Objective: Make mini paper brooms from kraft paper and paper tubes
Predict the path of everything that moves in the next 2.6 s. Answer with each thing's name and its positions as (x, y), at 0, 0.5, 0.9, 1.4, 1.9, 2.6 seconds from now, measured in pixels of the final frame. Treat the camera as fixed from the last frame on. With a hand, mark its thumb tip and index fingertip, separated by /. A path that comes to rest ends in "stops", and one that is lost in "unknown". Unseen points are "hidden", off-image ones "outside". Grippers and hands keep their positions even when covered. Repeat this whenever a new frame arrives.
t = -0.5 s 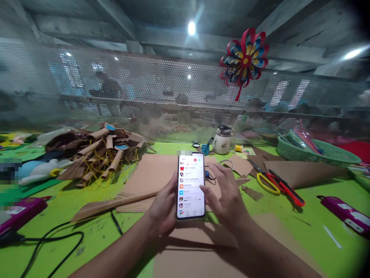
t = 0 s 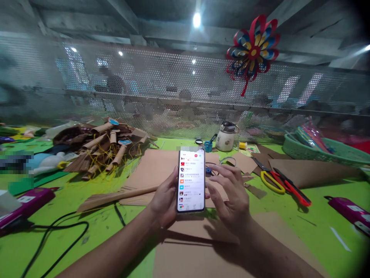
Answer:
right hand: (212, 187)/(209, 183) (212, 187)/(212, 176) (209, 192)/(210, 172) (209, 190)/(210, 172) (212, 188)/(212, 172) (215, 189)/(215, 173)

